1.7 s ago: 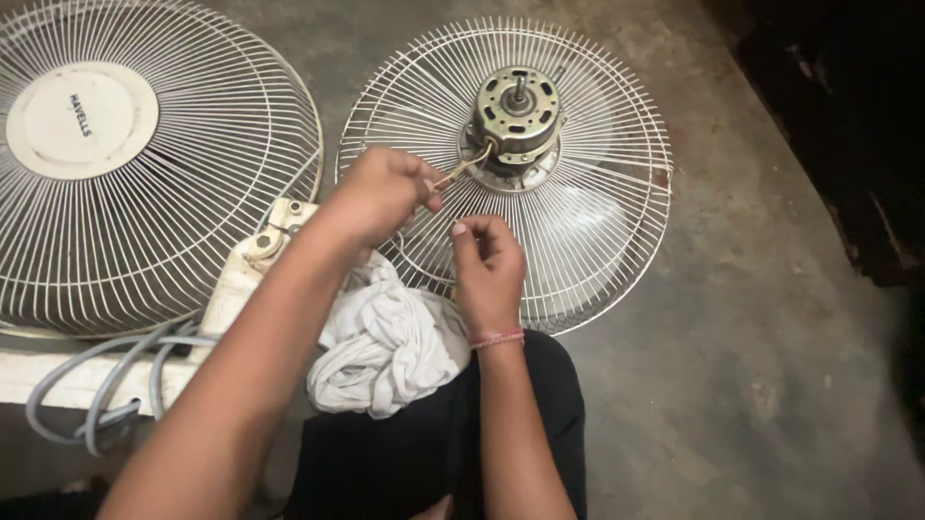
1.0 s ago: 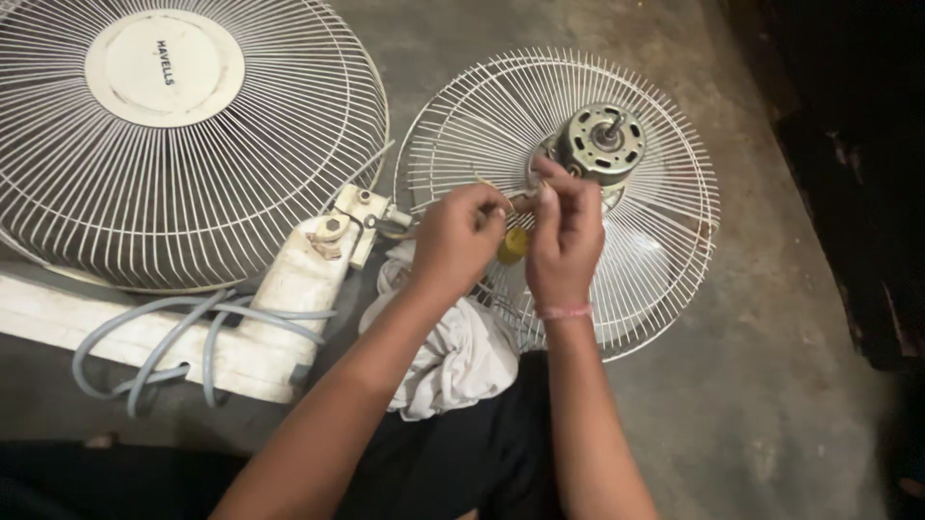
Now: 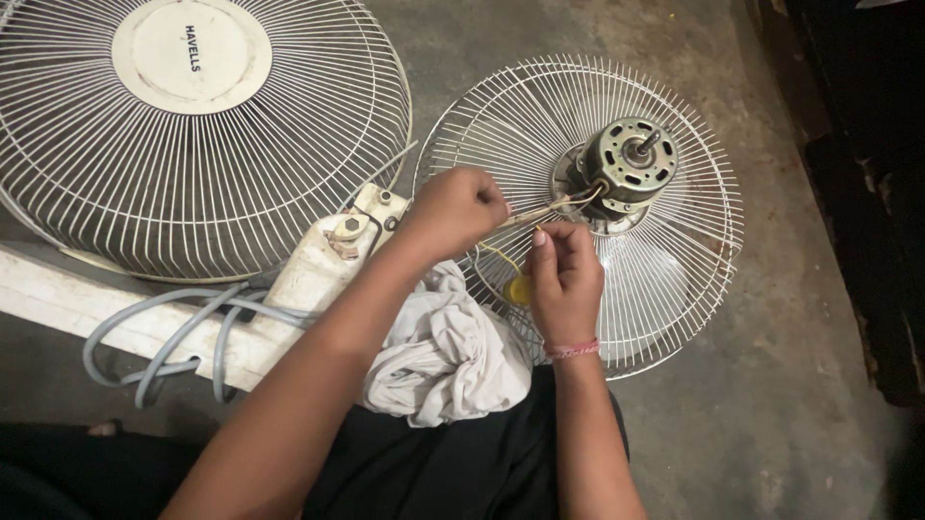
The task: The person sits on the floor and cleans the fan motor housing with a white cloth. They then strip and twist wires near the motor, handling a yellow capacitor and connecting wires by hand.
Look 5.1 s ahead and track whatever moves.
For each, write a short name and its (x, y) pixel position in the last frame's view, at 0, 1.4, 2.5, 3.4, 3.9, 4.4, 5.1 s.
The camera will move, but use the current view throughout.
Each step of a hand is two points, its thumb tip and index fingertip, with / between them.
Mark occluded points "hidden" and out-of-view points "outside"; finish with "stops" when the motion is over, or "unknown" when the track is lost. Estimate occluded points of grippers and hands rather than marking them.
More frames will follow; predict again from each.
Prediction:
yellow capacitor with leads: (517, 290) (529, 291) (533, 281) (537, 286) (550, 266) (539, 282) (534, 288)
fan motor wire bundle: (549, 209) (538, 214) (546, 204) (580, 199) (577, 190) (559, 197) (560, 194)
left hand: (502, 209)/(497, 207) (495, 264)/(498, 257) (472, 228)/(465, 211) (567, 214)/(560, 208) (563, 188)/(559, 185) (530, 223)/(511, 220) (530, 237)/(513, 234)
right hand: (537, 234)/(538, 236) (553, 216)/(555, 212) (581, 208)/(577, 207) (598, 219)/(590, 212) (636, 229)/(629, 225) (609, 232)/(605, 230) (550, 231)/(549, 224)

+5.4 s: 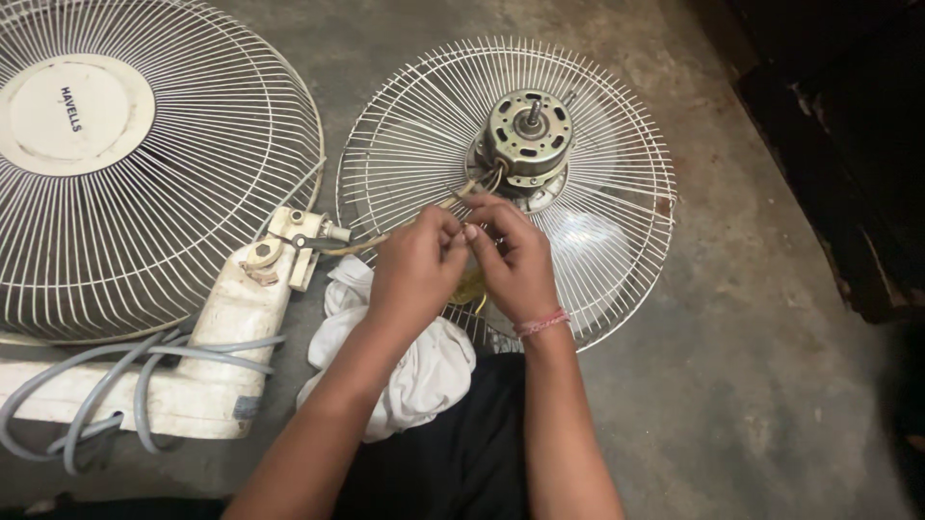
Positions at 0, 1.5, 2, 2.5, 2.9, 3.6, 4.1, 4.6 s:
yellow capacitor with leads: (468, 285) hidden hidden hidden (472, 264) hidden hidden (486, 266)
left hand: (468, 234)/(451, 232) (456, 216)/(454, 191) (448, 223)/(453, 212) (461, 220)/(453, 208) (448, 223)/(451, 228) (455, 228)/(450, 220) (464, 220)/(449, 221) (469, 223)/(467, 217)

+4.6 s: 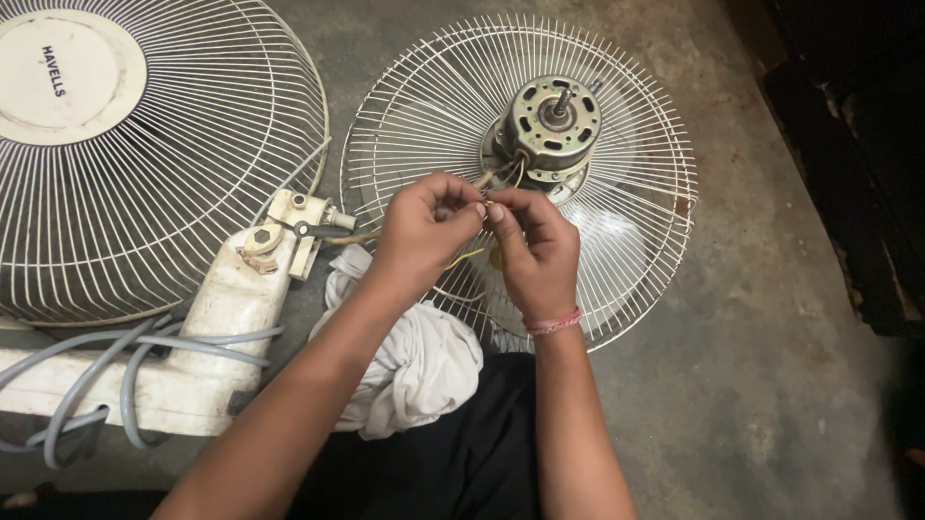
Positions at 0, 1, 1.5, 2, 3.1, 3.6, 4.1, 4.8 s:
left hand: (482, 211)/(480, 205) (482, 215)/(478, 206) (478, 217)/(472, 200) (481, 215)/(474, 199) (464, 203)/(461, 197) (475, 217)/(465, 215) (476, 221)/(464, 209) (471, 224)/(466, 209)

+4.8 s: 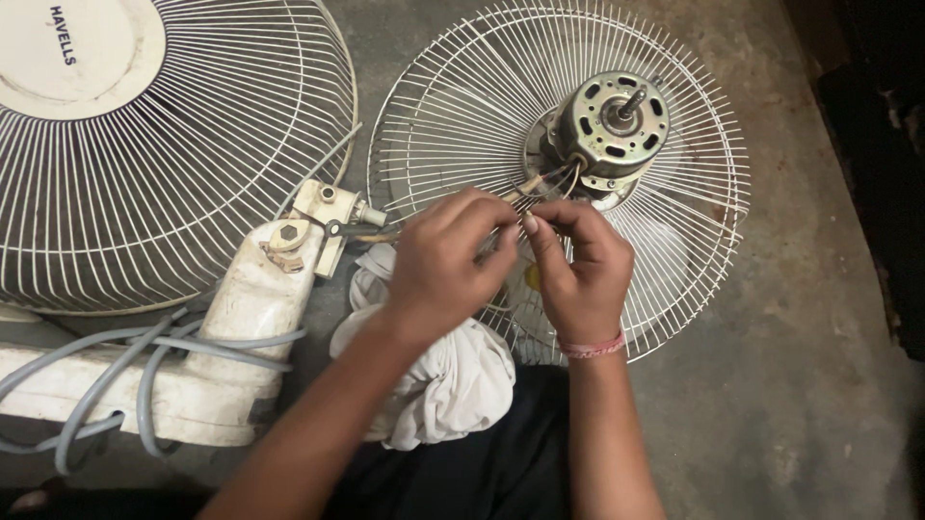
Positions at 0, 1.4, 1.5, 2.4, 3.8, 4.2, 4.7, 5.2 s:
yellow capacitor with leads: (532, 276) hidden hidden hidden (523, 257) (516, 254) stops
left hand: (516, 230)/(512, 213) (518, 229)/(502, 214) (513, 218)/(498, 215) (509, 225)/(534, 209) (494, 217)/(515, 204) (491, 219)/(502, 211) (499, 195)/(491, 205) (490, 187)/(472, 182)
right hand: (530, 219)/(537, 213) (520, 226)/(532, 217) (522, 227)/(530, 218) (528, 224)/(531, 214) (522, 218)/(527, 207) (520, 222)/(524, 210) (514, 219)/(522, 208) (514, 206)/(520, 201)

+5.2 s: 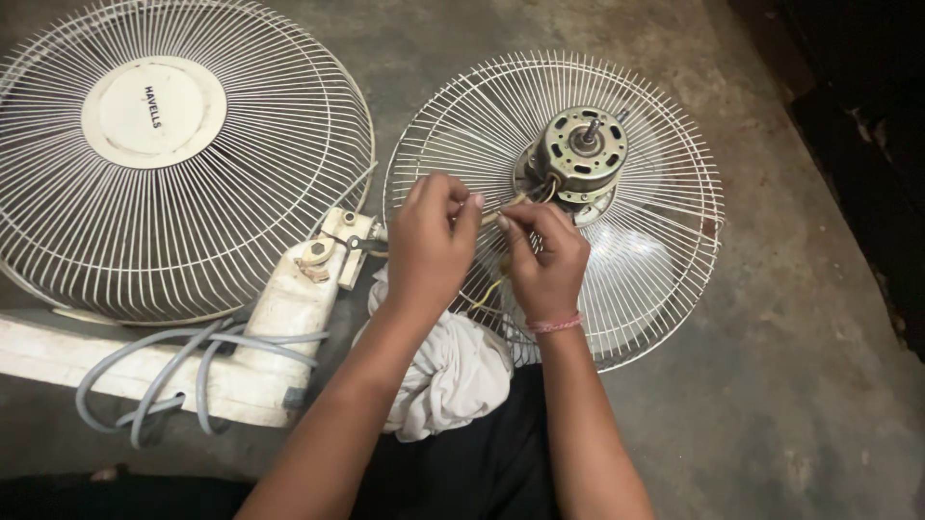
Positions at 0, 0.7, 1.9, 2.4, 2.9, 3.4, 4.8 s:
fan motor wire bundle: (526, 199) (531, 194) (528, 191) (538, 183) (539, 186) (523, 192) (535, 188)
left hand: (479, 204)/(463, 201) (499, 215)/(495, 203) (491, 210)/(488, 221) (512, 214)/(517, 196) (506, 224)/(508, 208) (496, 218)/(496, 230) (512, 229)/(508, 219)
right hand: (502, 219)/(507, 214) (507, 219)/(508, 213) (510, 217)/(512, 209) (526, 209)/(527, 206) (516, 218)/(520, 214) (511, 232)/(511, 222) (524, 222)/(531, 218)

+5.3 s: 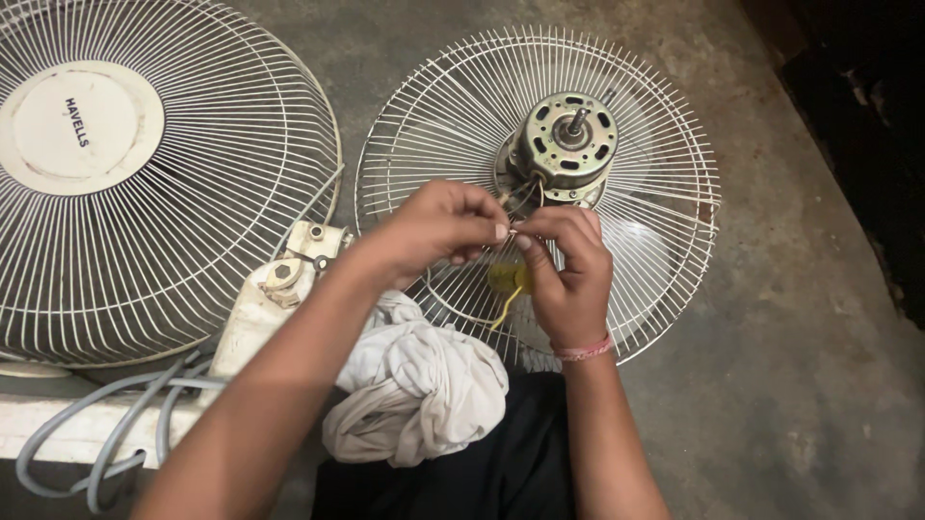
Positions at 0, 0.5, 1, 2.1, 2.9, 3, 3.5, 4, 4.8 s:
left hand: (500, 231)/(501, 231) (509, 233)/(502, 223) (510, 237)/(505, 227) (505, 242)/(497, 228) (490, 234)/(493, 239) (489, 230)/(494, 235) (485, 248)/(485, 239) (492, 224)/(497, 229) (514, 226)/(503, 214)

